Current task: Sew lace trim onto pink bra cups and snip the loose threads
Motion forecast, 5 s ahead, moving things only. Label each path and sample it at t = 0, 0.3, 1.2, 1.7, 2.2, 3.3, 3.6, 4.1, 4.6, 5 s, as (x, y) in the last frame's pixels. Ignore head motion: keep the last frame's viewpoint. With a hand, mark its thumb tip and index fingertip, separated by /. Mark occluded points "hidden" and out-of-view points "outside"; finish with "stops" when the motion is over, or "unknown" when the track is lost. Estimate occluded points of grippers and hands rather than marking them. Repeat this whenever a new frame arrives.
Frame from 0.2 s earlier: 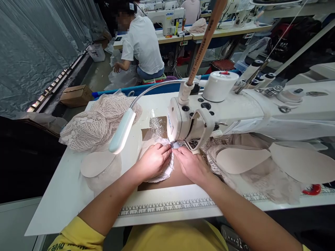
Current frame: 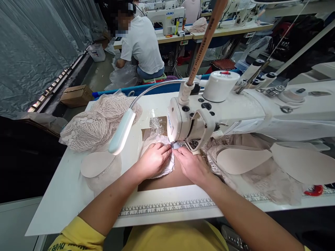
pink bra cup with lace: (158, 158) (158, 154) (155, 150) (155, 148) (156, 147) (154, 148) (154, 148) (153, 142) (153, 139) (145, 143)
left hand: (169, 157)/(173, 150) (169, 157)/(174, 151) (169, 156)/(171, 148) (167, 161)/(173, 156) (170, 161)/(174, 155) (169, 161)/(173, 157) (170, 161)/(173, 158) (169, 154)/(172, 147) (160, 144)/(161, 136) (144, 146)/(141, 141)

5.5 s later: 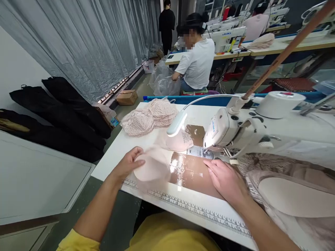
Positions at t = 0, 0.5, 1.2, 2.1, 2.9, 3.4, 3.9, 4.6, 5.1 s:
pink bra cup with lace: (152, 167) (196, 176) (196, 177) (188, 166) (187, 165) (187, 163) (187, 162) (188, 158) (189, 153)
left hand: (146, 160)/(145, 155) (193, 153)/(188, 158) (202, 170)/(205, 160) (201, 168)/(203, 164) (199, 165)/(203, 161) (202, 167)/(209, 164) (200, 165)/(208, 160) (200, 161)/(208, 159) (199, 160)/(205, 155)
right hand: (212, 167)/(204, 161) (208, 173)/(204, 175) (208, 169)/(204, 160) (216, 167)/(206, 161) (214, 167)/(204, 161) (215, 165)/(208, 158) (212, 165)/(205, 160) (214, 166)/(205, 162) (214, 165)/(204, 156)

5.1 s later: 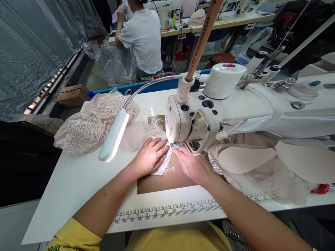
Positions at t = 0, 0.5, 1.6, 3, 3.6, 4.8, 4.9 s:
pink bra cup with lace: (156, 151) (155, 149) (155, 150) (155, 148) (154, 145) (156, 160) (156, 157)
left hand: (167, 156)/(171, 147) (165, 159)/(169, 158) (167, 160)/(173, 153) (169, 160)/(173, 152) (166, 155)/(172, 149) (171, 163)/(175, 154) (171, 162)/(174, 152)
right hand: (181, 155)/(171, 149) (181, 159)/(171, 155) (184, 157)/(172, 151) (182, 165)/(176, 166) (183, 156)/(171, 149) (185, 158)/(175, 154) (184, 158)/(176, 155)

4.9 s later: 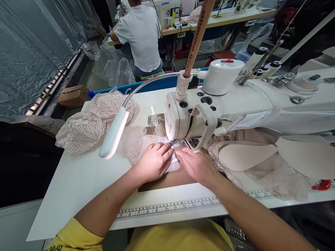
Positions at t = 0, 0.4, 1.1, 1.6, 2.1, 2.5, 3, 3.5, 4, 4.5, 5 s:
pink bra cup with lace: (157, 155) (155, 152) (150, 147) (150, 142) (142, 144) (160, 181) (159, 175) (162, 166) (164, 163) (158, 160) (157, 157)
small metal thread snips: hidden hidden hidden hidden (210, 162) (202, 149) (204, 171) (180, 163) stops
left hand: (171, 160)/(175, 150) (170, 158)/(174, 150) (166, 156)/(173, 149) (164, 150)/(168, 141) (156, 149)/(160, 148) (165, 188)/(172, 175) (158, 162)/(160, 148) (158, 150)/(164, 142) (166, 163)/(172, 154) (161, 158)/(172, 149) (159, 154)/(170, 145)
right hand: (184, 155)/(176, 153) (184, 163)/(177, 163) (182, 160)/(173, 156) (180, 158)/(171, 150) (222, 174)/(207, 163) (215, 162)/(202, 151) (210, 172)/(195, 160) (186, 162)/(172, 155) (185, 163)/(173, 154) stops

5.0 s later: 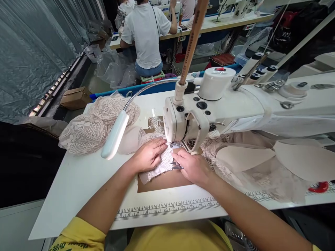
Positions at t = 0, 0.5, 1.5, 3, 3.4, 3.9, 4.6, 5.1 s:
pink bra cup with lace: (157, 158) (155, 154) (158, 187) (165, 190) (165, 193) (169, 193) (168, 198) (165, 198)
small metal thread snips: (176, 165) (176, 164) (178, 167) (176, 167) (176, 170) (179, 166) (180, 170) (181, 171)
left hand: (159, 155)/(170, 147) (158, 152)/(167, 143) (165, 169)/(164, 166) (168, 170)/(170, 170) (171, 174)/(171, 177) (162, 181)/(166, 171) (160, 181)/(161, 177) (163, 174)/(163, 176)
right hand: (182, 164)/(173, 157) (179, 161)/(171, 152) (172, 171)/(168, 165) (174, 169)/(169, 164) (172, 171)/(170, 170) (172, 170)/(172, 169) (176, 179)/(180, 179) (174, 174)/(170, 169)

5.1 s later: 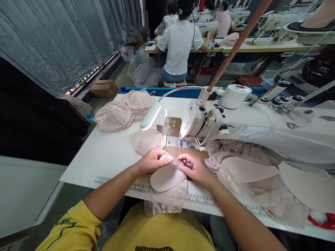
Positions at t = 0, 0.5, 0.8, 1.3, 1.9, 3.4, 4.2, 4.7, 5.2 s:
pink bra cup with lace: (147, 141) (152, 143) (151, 150) (151, 155) (156, 164) (158, 169) (158, 172) (153, 172) (128, 162)
pink bra cup with lace: (169, 181) (170, 175) (193, 181) (192, 185) (192, 185) (192, 185) (192, 185) (192, 182) (147, 170)
small metal thread snips: (187, 165) (171, 175) (191, 175) (173, 155) (178, 152) (172, 154) (174, 152) (199, 165) (162, 155)
left hand: (172, 160)/(171, 163) (156, 139)/(155, 131) (155, 142)/(154, 142) (157, 140)/(154, 141) (164, 150)/(158, 148) (171, 157)/(167, 159) (170, 153)/(169, 158) (157, 148)/(161, 150) (124, 154)/(120, 155)
right hand: (180, 164)/(177, 161) (179, 175)/(171, 177) (198, 178)/(195, 181) (165, 160)/(163, 151) (168, 157)/(169, 151) (170, 155)/(169, 154) (171, 152)/(171, 153) (193, 167)/(197, 168) (158, 155)/(154, 156)

